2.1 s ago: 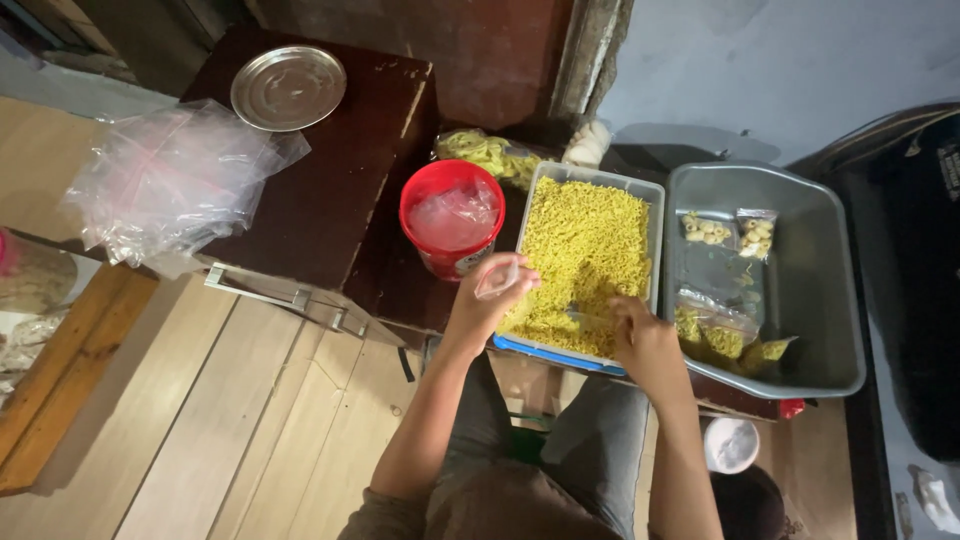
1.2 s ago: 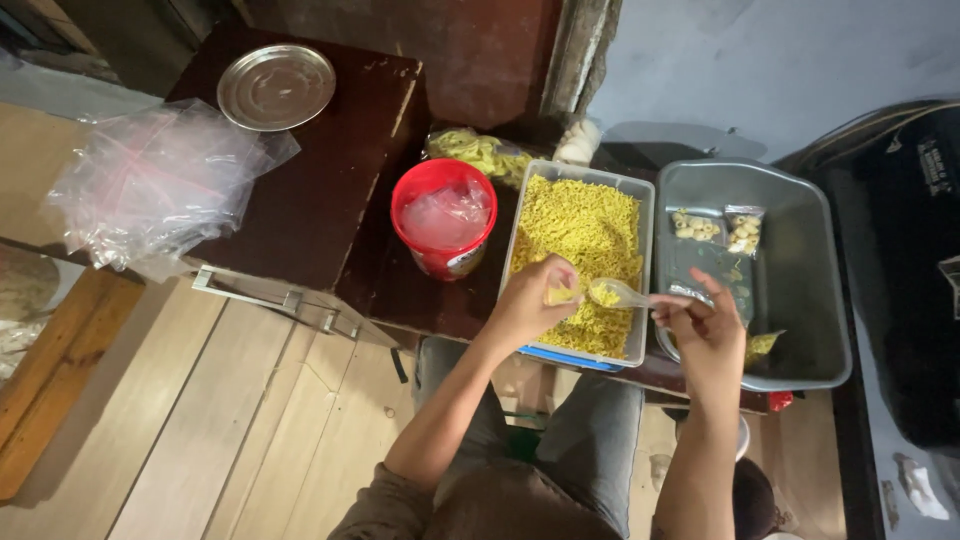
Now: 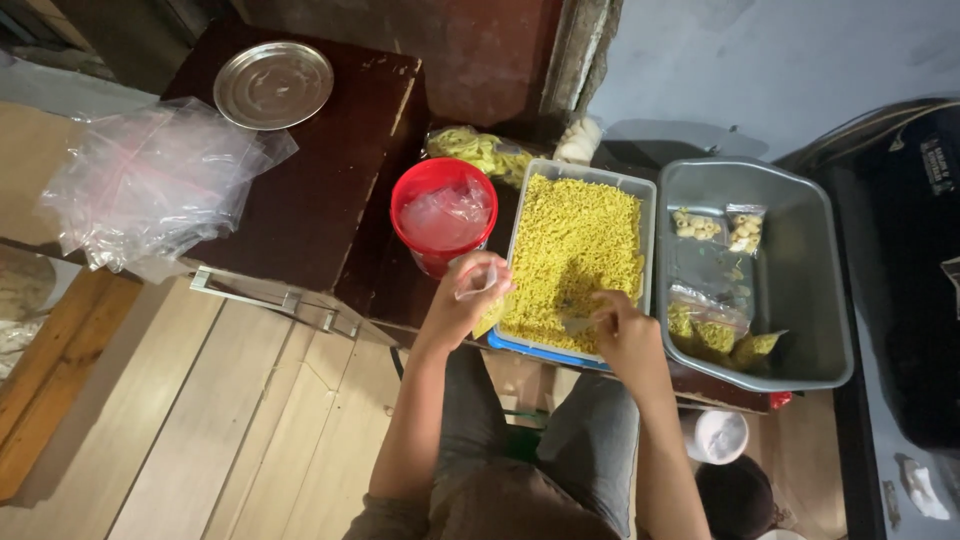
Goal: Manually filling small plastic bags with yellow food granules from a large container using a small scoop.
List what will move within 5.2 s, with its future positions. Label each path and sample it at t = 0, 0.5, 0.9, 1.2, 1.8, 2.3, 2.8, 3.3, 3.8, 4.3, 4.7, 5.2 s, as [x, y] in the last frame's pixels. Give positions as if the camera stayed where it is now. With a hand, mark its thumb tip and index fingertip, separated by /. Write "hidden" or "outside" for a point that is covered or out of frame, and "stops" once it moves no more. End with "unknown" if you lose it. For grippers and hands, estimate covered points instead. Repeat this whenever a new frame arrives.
clear plastic spoon: [585, 321] [596, 310] [622, 299] [624, 283] [578, 325] [587, 322] [594, 289] [591, 310] [578, 325] [606, 304] [597, 291] [603, 318]
small clear bag with yellow granules: [483, 300] [521, 295] [578, 305] [567, 294] [476, 281] [522, 295] [546, 295] [515, 281] [521, 294] [545, 302] [566, 299] [519, 279]
left hand: [512, 285]/[504, 263] [550, 307]/[542, 279] [601, 322]/[590, 293] [596, 302]/[590, 276] [504, 264]/[492, 241] [552, 304]/[547, 279] [564, 311]/[560, 284] [549, 288]/[544, 256] [526, 267]/[536, 250] [571, 318]/[566, 299] [585, 318]/[581, 295] [545, 290]/[547, 268]
right hand: [610, 320]/[594, 297] [646, 315]/[643, 284] [676, 313]/[680, 285] [677, 314]/[660, 299] [613, 333]/[599, 308] [624, 327]/[627, 297] [650, 306]/[655, 280] [628, 324]/[617, 305] [609, 327]/[598, 305] [665, 316]/[660, 289] [659, 300]/[653, 284] [640, 333]/[637, 311]

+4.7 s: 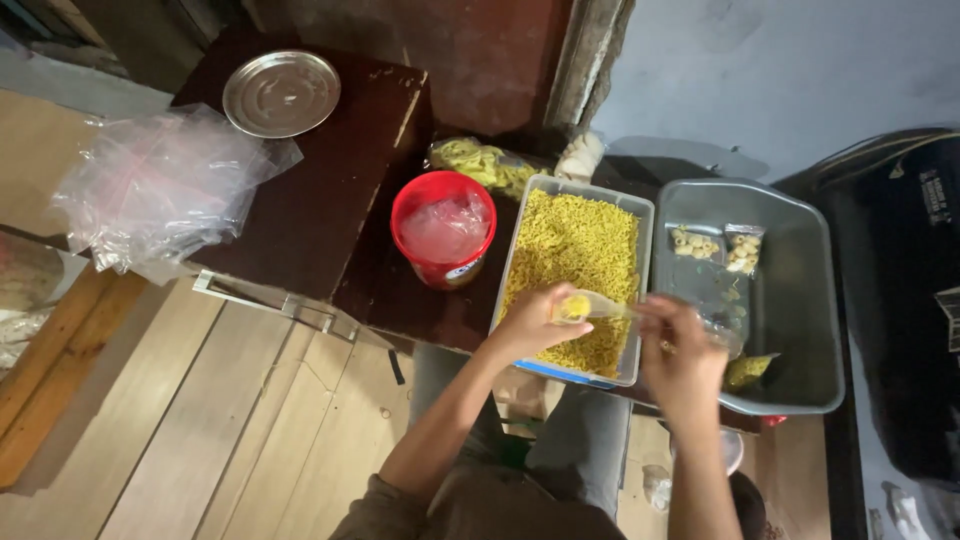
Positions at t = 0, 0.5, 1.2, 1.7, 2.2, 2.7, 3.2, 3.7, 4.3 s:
clear plastic spoon: [597, 306] [603, 332] [591, 333] [619, 317] [605, 315] [583, 336] [629, 305] [617, 302] [584, 330]
small clear bag with yellow granules: [566, 312] [519, 291] [495, 282] [591, 319] [524, 295] [511, 290] [573, 312] [547, 300] [511, 285]
left hand: [585, 332]/[581, 308] [545, 303]/[547, 281] [524, 291]/[517, 276] [608, 338]/[605, 308] [556, 299]/[542, 258] [543, 305]/[536, 276] [598, 337]/[590, 316] [574, 312]/[575, 290] [544, 299]/[539, 265]
right hand: [659, 317]/[653, 301] [639, 348]/[637, 326] [629, 335]/[631, 314] [660, 329]/[642, 323] [624, 336]/[621, 323] [618, 336]/[618, 303] [687, 324]/[696, 297] [653, 317]/[644, 305] [618, 332]/[610, 313]

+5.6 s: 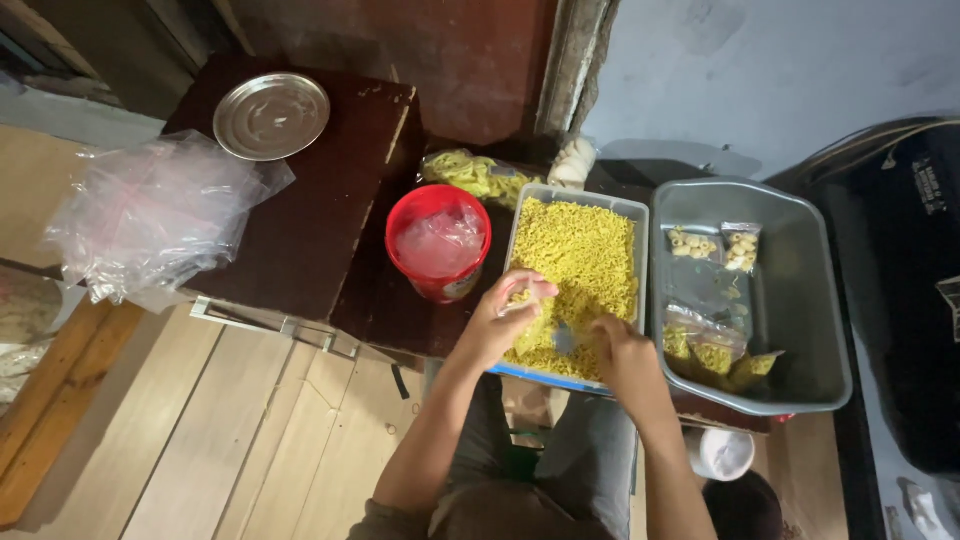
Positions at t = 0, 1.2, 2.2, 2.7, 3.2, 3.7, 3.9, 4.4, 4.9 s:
clear plastic spoon: [579, 321] [604, 313] [576, 343] [623, 324] [618, 313] [592, 325] [569, 334] [592, 331] [614, 308]
small clear bag with yellow granules: [525, 310] [573, 321] [510, 311] [549, 322] [578, 328] [544, 324] [522, 321] [525, 309] [584, 321]
left hand: [544, 310]/[544, 280] [597, 334]/[601, 310] [539, 312]/[519, 281] [580, 346]/[578, 309] [597, 356]/[607, 323] [555, 315]/[569, 300] [538, 305]/[544, 291] [554, 332]/[548, 310] [613, 350]/[611, 330]
right hand: [605, 336]/[595, 329] [654, 329]/[632, 320] [608, 344]/[611, 318] [685, 333]/[684, 304] [664, 325]/[657, 314] [617, 335]/[600, 323] [588, 342]/[589, 345] [632, 335]/[624, 328] [656, 316]/[638, 309]

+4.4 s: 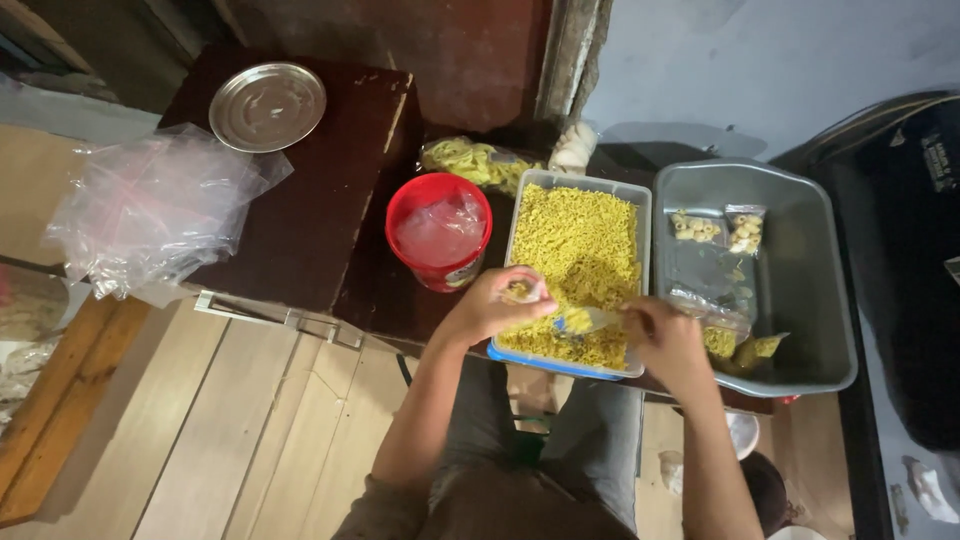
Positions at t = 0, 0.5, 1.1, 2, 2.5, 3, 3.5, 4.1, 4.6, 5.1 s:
clear plastic spoon: [591, 318] [613, 294] [611, 291] [581, 327] [616, 288] [608, 296] [641, 288] hidden hidden hidden
small clear bag with yellow granules: [523, 297] [583, 308] [539, 308] [511, 297] [566, 312] [571, 312] [568, 318] [577, 327] [568, 322] [572, 320]
left hand: [553, 320]/[547, 298] [612, 337]/[610, 317] [556, 297]/[559, 271] [536, 312]/[528, 291] [592, 338]/[590, 319] [595, 338]/[596, 319] [584, 306]/[599, 295] [590, 310]/[608, 275] [561, 309]/[562, 303] [555, 308]/[557, 301]
right hand: [632, 322]/[623, 314] [655, 301]/[637, 295] [656, 306]/[638, 298] [608, 327]/[599, 325] [666, 296]/[642, 289] [657, 298]/[632, 294] [694, 306]/[671, 296] [592, 312]/[584, 308] [594, 318]/[595, 307] [599, 316]/[595, 312]

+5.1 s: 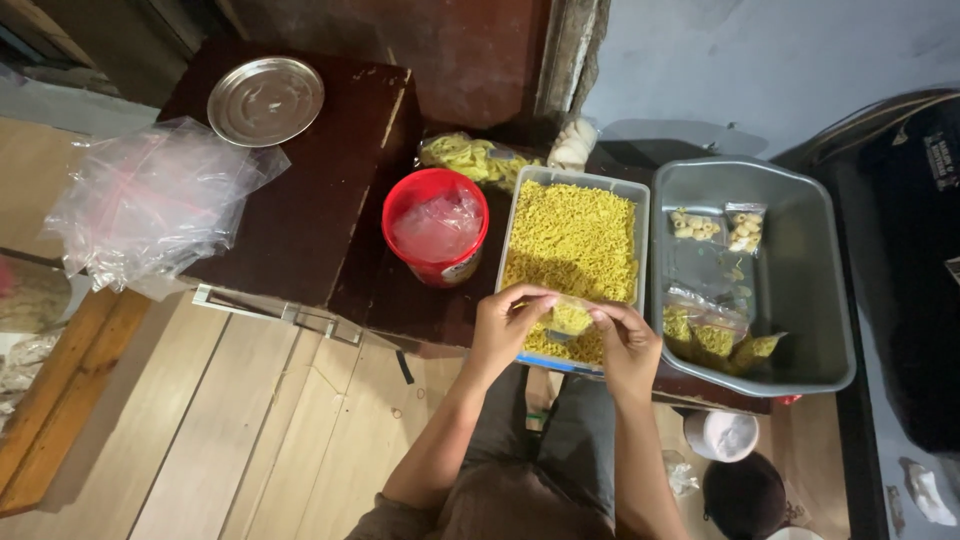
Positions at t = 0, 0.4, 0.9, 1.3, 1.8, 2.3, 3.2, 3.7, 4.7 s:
left hand: [551, 303]/[554, 296] [557, 300]/[560, 296] [553, 304]/[555, 297] [558, 309]/[565, 308] [566, 321]/[570, 313] [565, 320]/[570, 310] [561, 312]/[563, 305] [563, 316]/[566, 307] [567, 323]/[573, 315]
right hand: [596, 311]/[592, 308] [588, 311]/[585, 306] [589, 313]/[585, 306] [577, 317]/[573, 314] [577, 320]/[574, 320] [582, 321]/[575, 316] [592, 311]/[588, 312] [581, 318]/[582, 313] [580, 318]/[576, 318]

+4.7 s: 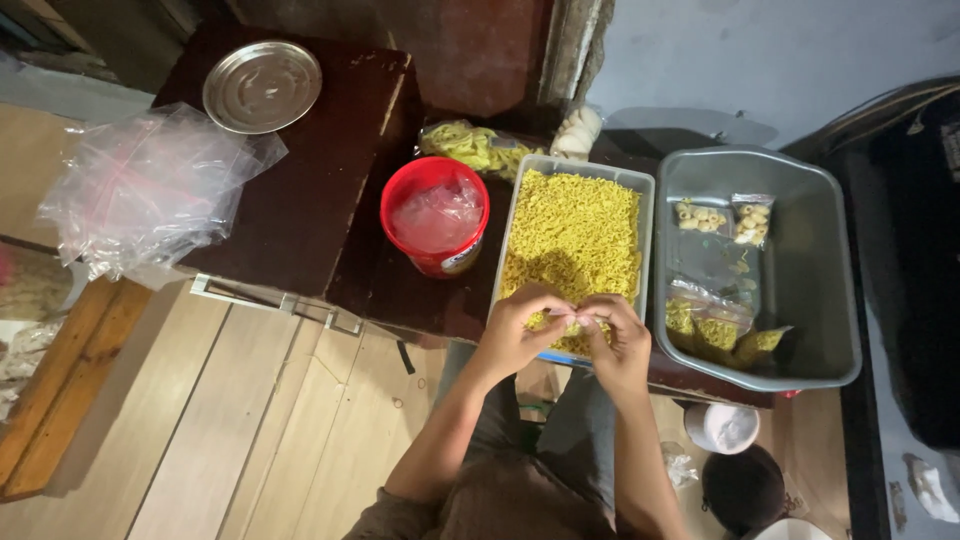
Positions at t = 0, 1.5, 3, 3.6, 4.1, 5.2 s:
small clear bag with yellow granules: [571, 326] [707, 328] stops
small empty clear bag: hidden hidden [467, 244] [447, 211] [449, 208] [548, 308]
left hand: [569, 317]/[575, 309] [466, 288]/[454, 275] [476, 233]/[473, 224] [437, 210]/[439, 207] [437, 213]/[433, 207] [551, 315]/[534, 286]
right hand: [583, 312]/[578, 312] [758, 339]/[765, 318] [601, 315]/[592, 300] [600, 311]/[596, 296] [603, 311]/[601, 295] [589, 294]/[570, 293]

